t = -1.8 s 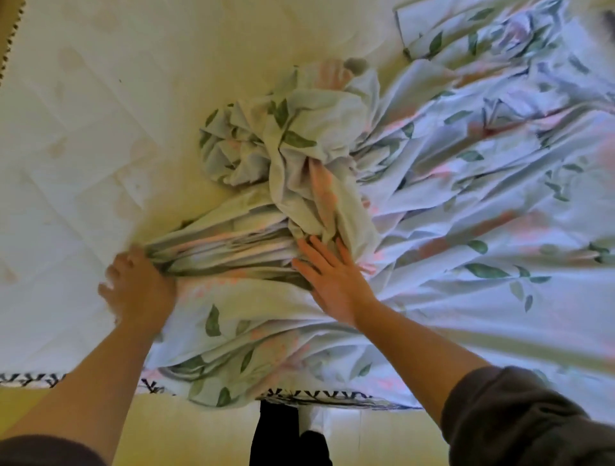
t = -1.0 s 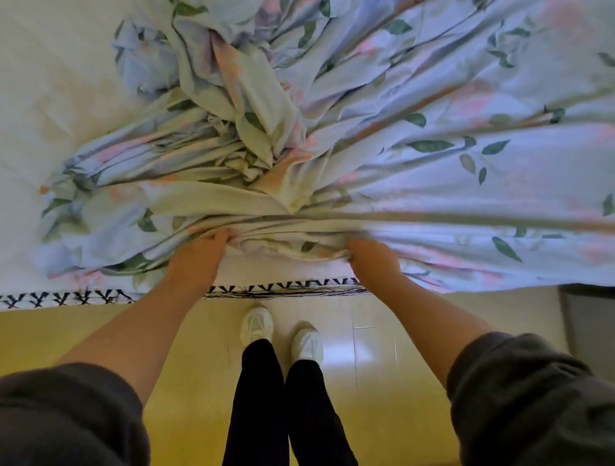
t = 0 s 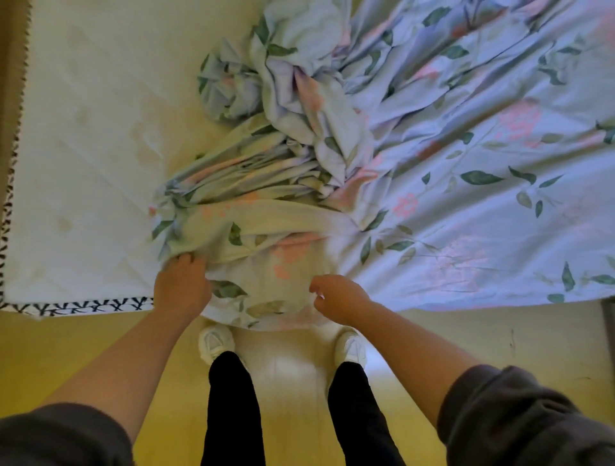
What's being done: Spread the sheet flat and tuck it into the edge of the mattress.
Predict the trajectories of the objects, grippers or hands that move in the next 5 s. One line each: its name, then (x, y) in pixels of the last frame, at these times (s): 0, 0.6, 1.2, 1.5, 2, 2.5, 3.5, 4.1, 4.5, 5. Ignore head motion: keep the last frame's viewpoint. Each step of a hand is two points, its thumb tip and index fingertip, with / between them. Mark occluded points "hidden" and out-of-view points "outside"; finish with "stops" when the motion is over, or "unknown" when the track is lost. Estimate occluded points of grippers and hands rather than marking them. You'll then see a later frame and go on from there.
pale blue floral bed sheet: (404, 168) (322, 164) (285, 158) (157, 170) (141, 184) (114, 201) (121, 212) (105, 148) (55, 122) (15, 96)
left hand: (203, 273)/(199, 267) (129, 203)/(133, 204) (105, 177)/(107, 189) outside outside outside outside (20, 159)/(27, 163) outside outside
right hand: (317, 295)/(309, 287) (227, 185)/(243, 186) (184, 196)/(196, 190) (110, 221)/(115, 223) (34, 271)/(48, 253) (20, 261)/(34, 257) (28, 315)/(42, 303) (61, 172)/(73, 169) (47, 158)/(61, 157) (84, 155)/(94, 152)

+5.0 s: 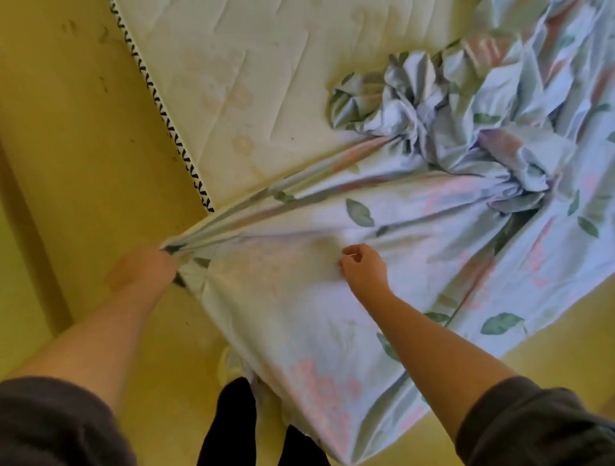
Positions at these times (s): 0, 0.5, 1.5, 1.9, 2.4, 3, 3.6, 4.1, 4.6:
pale blue floral bed sheet: (447, 221) (448, 188) (443, 165) (443, 121) (402, 117) (413, 102) (382, 48) (375, 35) outside
left hand: (162, 253)/(155, 273) (261, 166)/(257, 174) (272, 128)/(262, 119) (194, 119)/(181, 102) (230, 72)/(230, 70) (270, 75)/(282, 62) outside outside outside
right hand: (349, 258)/(343, 251) (340, 212)/(337, 209) (346, 179)/(343, 177) (371, 137)/(402, 145) (340, 105)/(345, 109) (338, 137)/(349, 147) (274, 52)/(297, 71) (245, 36)/(267, 54) (239, 33)/(243, 40)

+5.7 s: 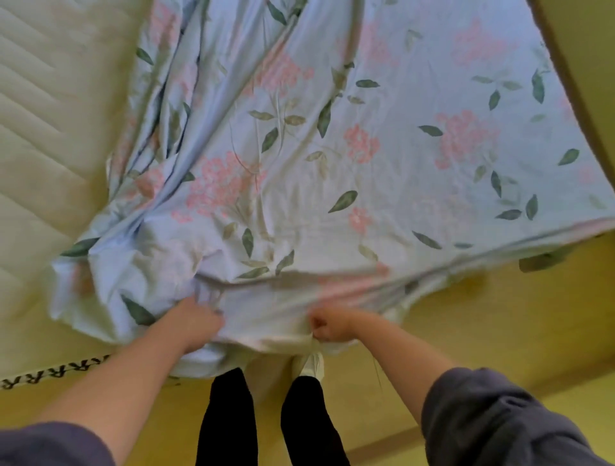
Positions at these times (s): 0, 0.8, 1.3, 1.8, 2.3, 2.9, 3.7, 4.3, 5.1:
pale blue floral bed sheet: (336, 163) (315, 153) (301, 147) (253, 139) (298, 149) (254, 172) (145, 175) (166, 194) (185, 181)
left hand: (204, 320)/(217, 315) (134, 240)/(136, 238) (51, 198)/(63, 220) outside (62, 249)/(98, 255) outside outside outside outside
right hand: (318, 332)/(318, 331) (173, 256)/(178, 253) (146, 237)/(167, 223) (24, 282)/(32, 263) (101, 247)/(98, 253) (52, 286)/(48, 288) outside outside outside

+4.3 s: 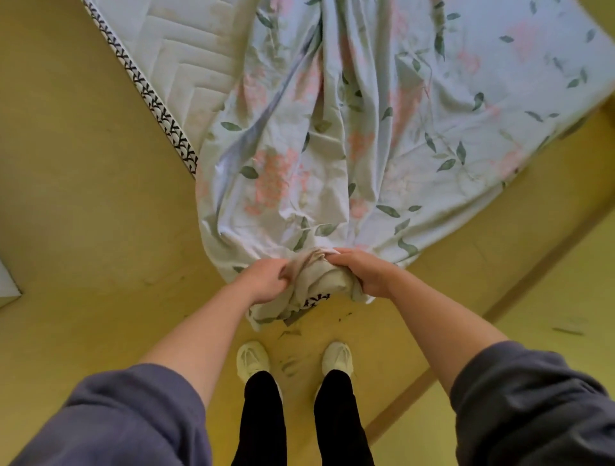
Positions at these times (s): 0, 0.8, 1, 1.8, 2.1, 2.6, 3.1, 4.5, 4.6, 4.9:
pale blue floral bed sheet: (384, 125) (385, 116) (385, 116) (344, 84) (359, 69) (361, 42) (377, 81) outside outside outside
left hand: (288, 279)/(291, 279) (236, 241)/(235, 246) (230, 201)/(232, 203) (170, 98)/(186, 103) (182, 82)/(199, 92) (189, 60)/(204, 70) (221, 109)/(214, 114) outside outside outside
right hand: (322, 259)/(312, 261) (322, 247)/(314, 246) (303, 210)/(296, 210) (209, 83)/(214, 89) (201, 70)/(199, 73) (201, 58)/(182, 58) (291, 79)/(290, 101) outside outside outside

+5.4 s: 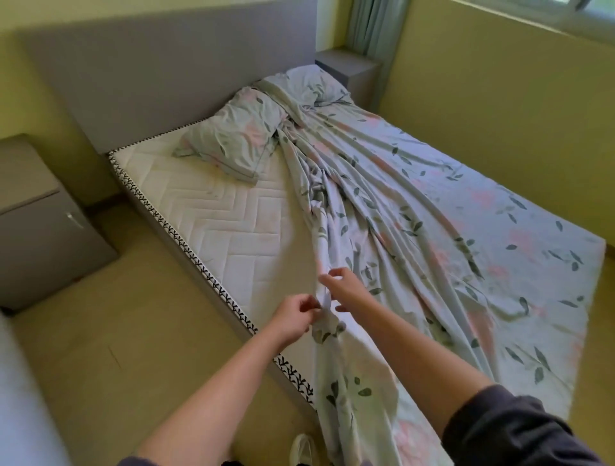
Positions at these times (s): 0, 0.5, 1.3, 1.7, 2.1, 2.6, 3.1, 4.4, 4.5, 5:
pale blue floral bed sheet: (437, 255) (383, 226) (365, 181) (306, 161) (292, 176) (285, 180) (269, 182) (415, 289) stops
left hand: (319, 310)/(324, 312) (259, 283)/(267, 283) (274, 153)/(271, 164) (217, 147)/(214, 152) (187, 159)/(188, 161) (177, 162)/(171, 165) (154, 166)/(143, 165) (131, 174)/(137, 177) (131, 164)/(137, 169) (157, 118)/(160, 124)
right hand: (320, 276)/(329, 274) (304, 267)/(290, 266) (319, 225)/(315, 230) (253, 203)/(253, 201) (245, 242)/(231, 238) (233, 242)/(231, 242) (210, 246)/(204, 252) (196, 209)/(202, 214) (193, 198)/(198, 203) (190, 132)/(193, 137)

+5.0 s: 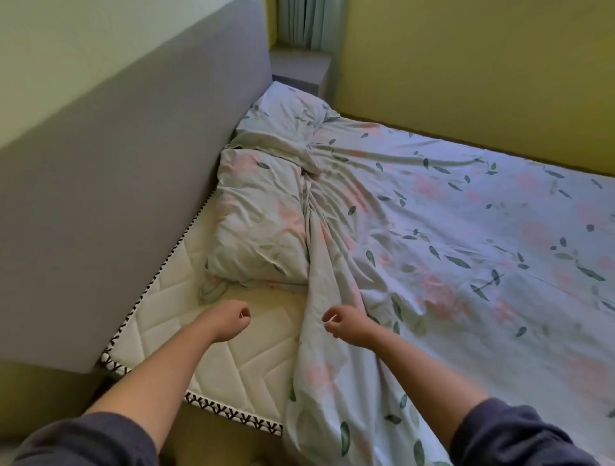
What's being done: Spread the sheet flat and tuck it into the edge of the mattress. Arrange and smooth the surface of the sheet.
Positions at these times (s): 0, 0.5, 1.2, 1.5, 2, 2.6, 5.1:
pale blue floral bed sheet: (447, 274) (447, 274) (447, 274) (447, 274) (447, 274) (364, 253) (250, 256)
pale blue floral pillow: (261, 221) (261, 221) (267, 212) (380, 211) (429, 274) (405, 264) (405, 264)
left hand: (245, 318)/(248, 322) (231, 235)/(206, 228) (237, 198)/(244, 196) (358, 191)/(365, 184) (316, 308)/(314, 312) (325, 296)/(322, 298) (180, 282)/(170, 287)
right hand: (326, 323)/(322, 321) (275, 240)/(291, 240) (296, 196)/(300, 188) (425, 197)/(428, 194) (384, 307)/(395, 292) (316, 282)/(320, 278) (207, 280)/(210, 285)

